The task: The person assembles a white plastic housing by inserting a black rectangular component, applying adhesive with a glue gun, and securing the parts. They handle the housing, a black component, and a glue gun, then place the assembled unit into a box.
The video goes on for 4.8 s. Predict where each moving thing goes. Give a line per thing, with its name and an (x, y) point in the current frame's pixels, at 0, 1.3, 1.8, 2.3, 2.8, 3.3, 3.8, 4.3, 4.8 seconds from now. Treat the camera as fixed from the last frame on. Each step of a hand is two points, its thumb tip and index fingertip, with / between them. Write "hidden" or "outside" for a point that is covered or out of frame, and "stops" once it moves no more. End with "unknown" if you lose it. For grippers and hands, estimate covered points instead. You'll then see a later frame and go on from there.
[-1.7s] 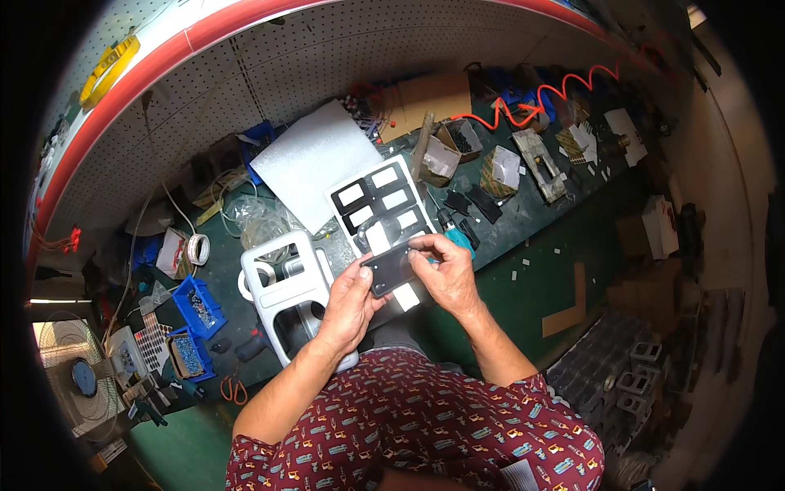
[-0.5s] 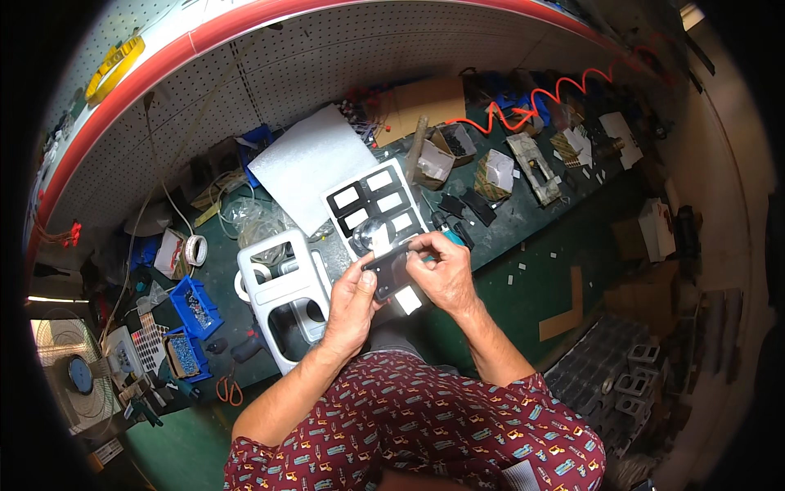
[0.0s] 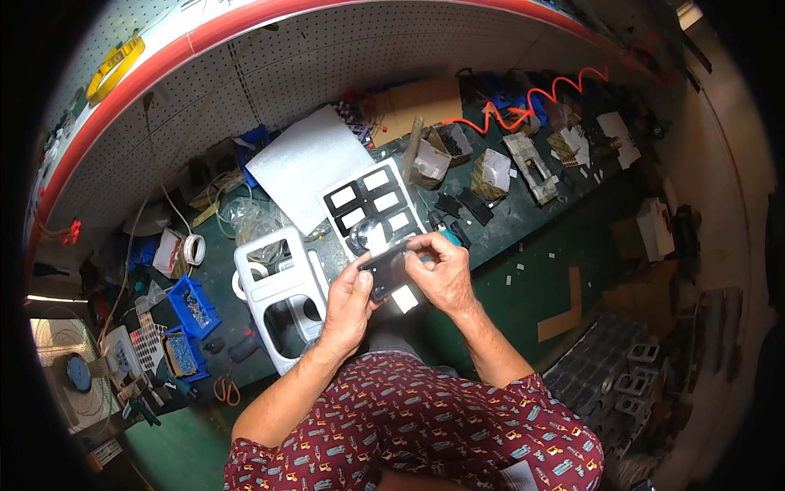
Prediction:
black rectangular display panel: (388, 271) (365, 237) (242, 241) (283, 266) stops
left hand: (366, 268)/(377, 255) (321, 238)/(336, 223) (223, 240)/(231, 231) (235, 261)/(270, 255) (254, 266)/(273, 255) stops
right hand: (411, 254)/(412, 245) (424, 219)/(410, 221) (329, 227)/(321, 231) (322, 226)/(304, 242) (310, 245)/(307, 244) (307, 244)/(300, 237) stops

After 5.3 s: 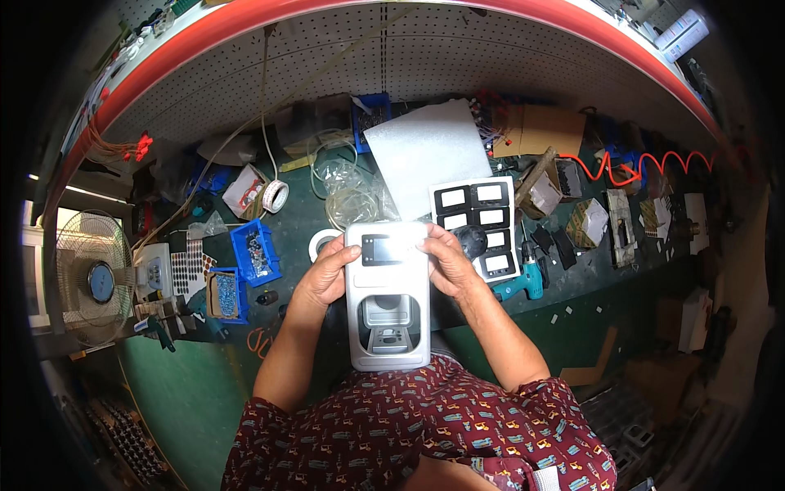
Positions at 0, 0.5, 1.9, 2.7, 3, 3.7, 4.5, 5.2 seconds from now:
black rectangular display panel: (389, 249) (389, 249) (389, 262) (392, 286) stops
white plastic housing: (388, 293) (388, 293) (391, 295) (391, 325) stops
left hand: (360, 250)/(374, 231) (359, 249)/(375, 230) (361, 261)/(378, 241) (362, 290)/(376, 261) (364, 292)/(379, 262) (365, 292)/(379, 263) (363, 289)/(379, 260) (363, 286)/(379, 259)
right hand: (419, 243)/(409, 229) (420, 241)/(409, 229) (423, 254)/(415, 239) (428, 280)/(420, 261) stops

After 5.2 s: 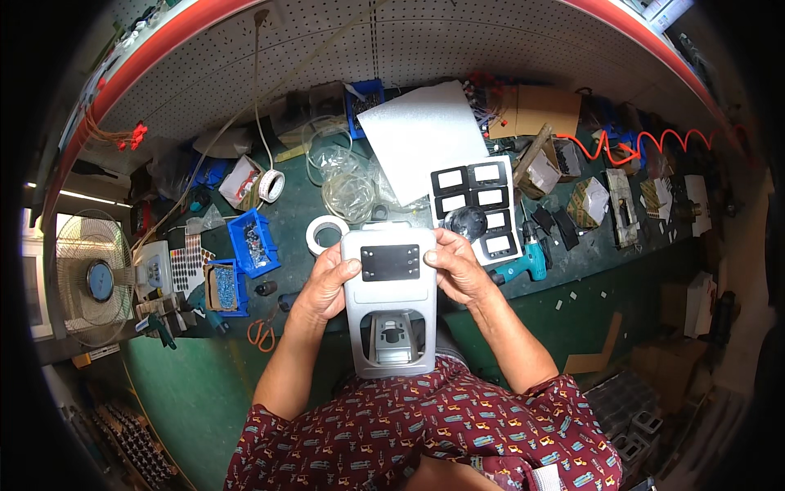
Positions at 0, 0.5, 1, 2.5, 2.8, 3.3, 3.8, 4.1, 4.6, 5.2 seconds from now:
right hand: (429, 255)/(418, 239) (427, 254)/(410, 237) (434, 257)/(402, 241) (422, 274)/(398, 265) (419, 281)/(396, 272) (415, 288)/(396, 272) (415, 285)/(396, 271) (416, 285)/(396, 273) (410, 291)/(393, 275) (409, 284)/(396, 256)

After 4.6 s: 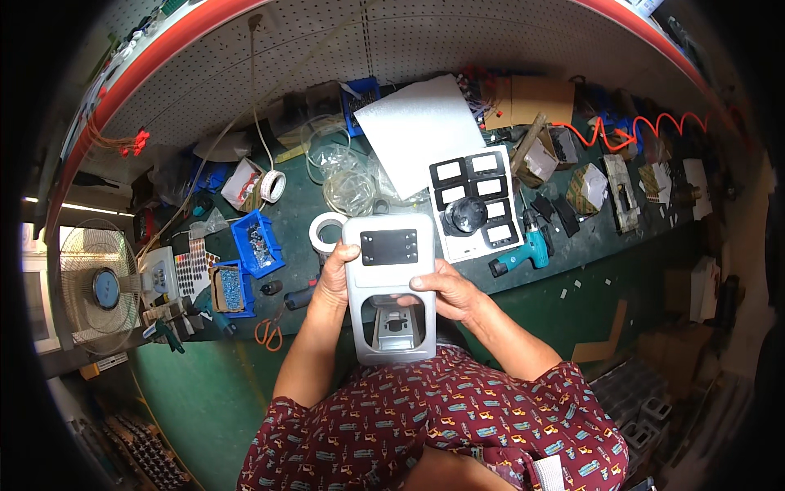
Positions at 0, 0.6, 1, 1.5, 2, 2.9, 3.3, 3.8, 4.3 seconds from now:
black rectangular display panel: (389, 247) (389, 242) (391, 245) (391, 245) (391, 243) (366, 237) (339, 249) (372, 256) hidden
white plastic housing: (391, 287) (391, 282) (392, 285) (393, 286) (393, 285) (374, 285) (357, 281) (360, 254) (386, 242)
left hand: (356, 249)/(381, 228) (356, 242)/(382, 223) (360, 246)/(385, 223) (359, 241)/(382, 224) (361, 253)/(378, 233) (331, 259)/(343, 250) (281, 227)/(322, 220) (316, 259)/(334, 219) (239, 325)/(305, 244)
right hand: (414, 281)/(396, 266) (412, 274)/(399, 247) (411, 267)/(399, 247) (411, 268)/(398, 249) (412, 268)/(398, 249) (394, 265)/(378, 244) (367, 286)/(366, 255) (466, 221)/(398, 212) (419, 203)/(408, 196)

